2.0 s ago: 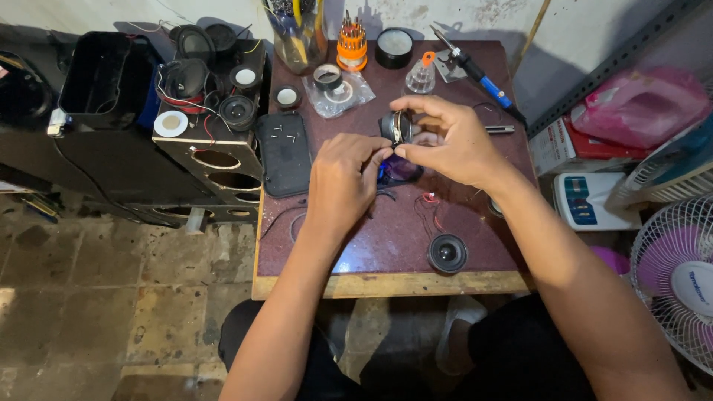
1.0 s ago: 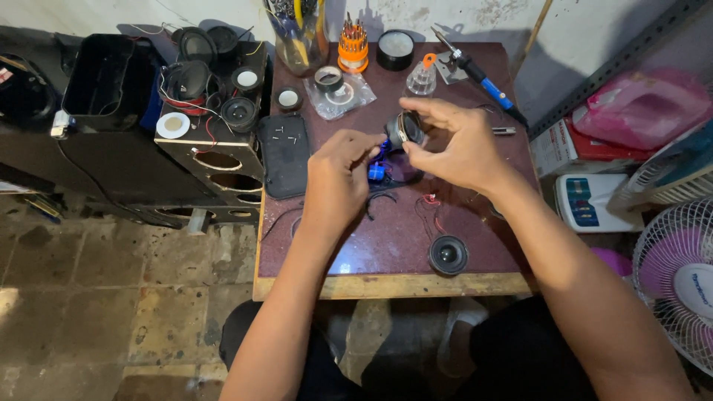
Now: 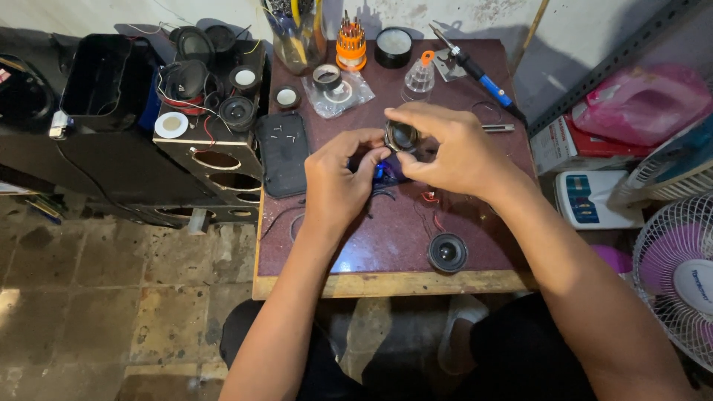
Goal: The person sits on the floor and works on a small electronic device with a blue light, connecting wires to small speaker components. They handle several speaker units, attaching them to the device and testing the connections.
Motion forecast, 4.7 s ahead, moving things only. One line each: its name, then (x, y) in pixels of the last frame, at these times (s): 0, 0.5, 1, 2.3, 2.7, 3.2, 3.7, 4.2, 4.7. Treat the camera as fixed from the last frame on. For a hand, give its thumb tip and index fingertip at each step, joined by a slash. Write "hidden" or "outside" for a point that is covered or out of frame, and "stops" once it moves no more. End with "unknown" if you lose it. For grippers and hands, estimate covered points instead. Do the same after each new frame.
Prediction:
left hand: (388, 146)/(385, 136) (388, 148)/(383, 134) (385, 152)/(378, 131) (384, 155)/(366, 115) (384, 149)/(379, 123) (382, 149)/(379, 125) (385, 153)/(378, 127) (381, 155)/(374, 120) (386, 157)/(371, 117)
right hand: (403, 153)/(388, 115) (401, 153)/(385, 118) (399, 154)/(381, 122) (404, 158)/(385, 100) (400, 152)/(380, 99) stops

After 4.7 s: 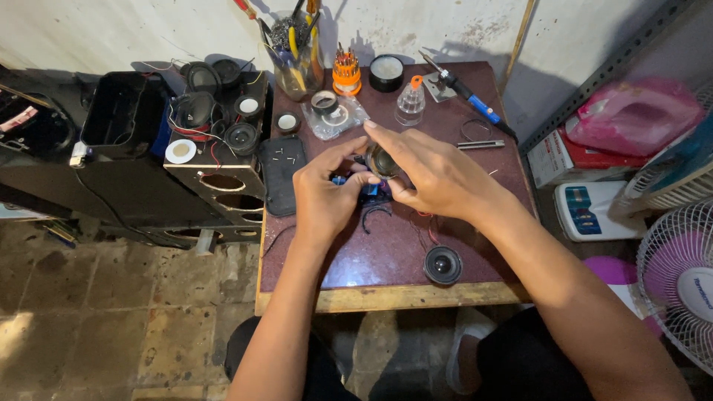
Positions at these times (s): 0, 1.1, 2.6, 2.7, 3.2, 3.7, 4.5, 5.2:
right hand: (390, 174)/(365, 125) (391, 173)/(368, 122) (391, 175)/(368, 122) (391, 174)/(368, 123) (392, 174)/(369, 122) (392, 175)/(367, 123) (391, 177)/(377, 147) (390, 175)/(381, 158)

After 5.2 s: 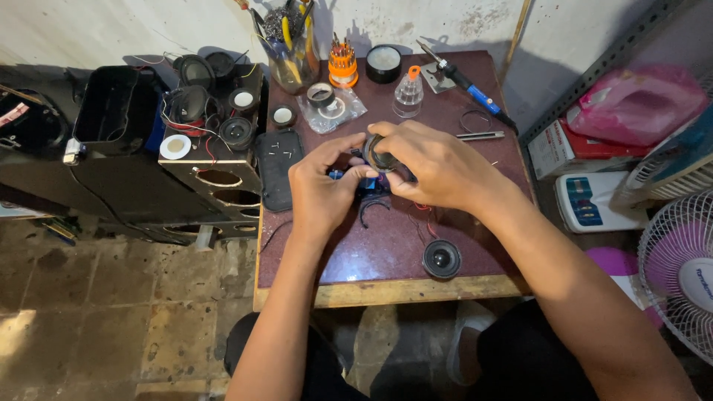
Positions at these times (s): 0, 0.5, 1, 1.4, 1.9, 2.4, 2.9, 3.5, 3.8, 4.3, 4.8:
right hand: (387, 168)/(378, 151) (384, 169)/(374, 149) (383, 169)/(375, 148) (385, 168)/(373, 144) (389, 167)/(371, 138) (390, 168)/(371, 134) (387, 170)/(367, 131) stops

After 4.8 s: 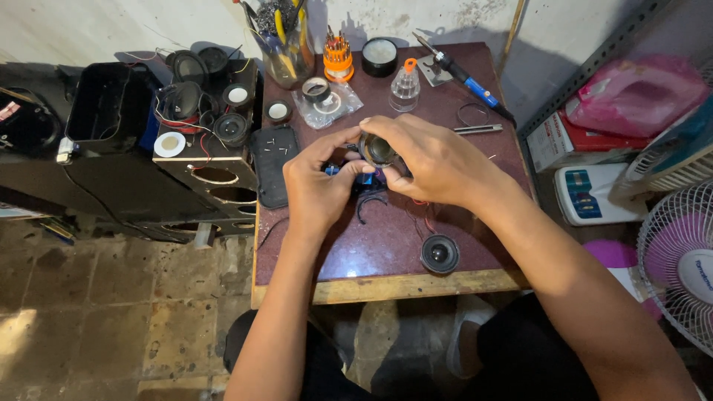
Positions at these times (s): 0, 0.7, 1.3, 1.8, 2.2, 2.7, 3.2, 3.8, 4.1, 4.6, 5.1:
small round black speaker with metal rim: (377, 148) (376, 148) (377, 149) (377, 148) (377, 149) (378, 151) (378, 150) (378, 150) (378, 149) (384, 141) (448, 100)
right hand: (383, 163)/(360, 124) (383, 163)/(361, 125) (385, 164)/(362, 126) (384, 163)/(361, 125) (383, 163)/(360, 125) (384, 160)/(358, 124) (385, 159)/(359, 126) (387, 161)/(360, 126) (386, 162)/(360, 126) (393, 158)/(369, 114) (447, 132)/(443, 58)

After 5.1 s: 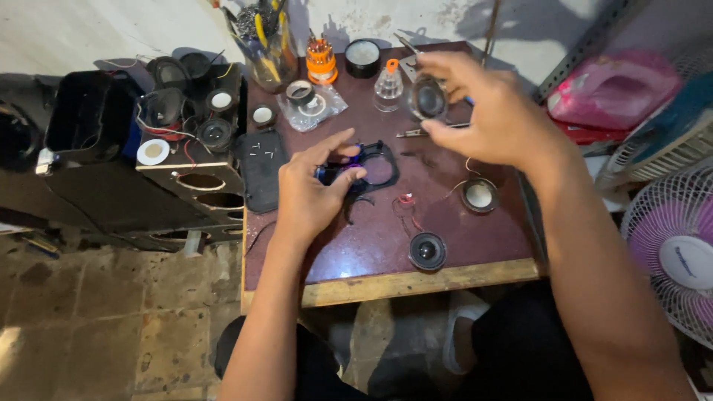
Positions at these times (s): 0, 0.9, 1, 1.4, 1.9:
small round black speaker with metal rim: (428, 99) (511, 146) (508, 145) (498, 143) (495, 147)
left hand: (365, 170)/(351, 132) (355, 178)/(362, 136) (354, 178)/(361, 135) (346, 178)/(352, 133) (338, 173)/(342, 131)
right hand: (429, 131)/(421, 58) (503, 165)/(501, 128) (500, 166)/(498, 127) (500, 165)/(502, 129) (462, 212)/(482, 174)

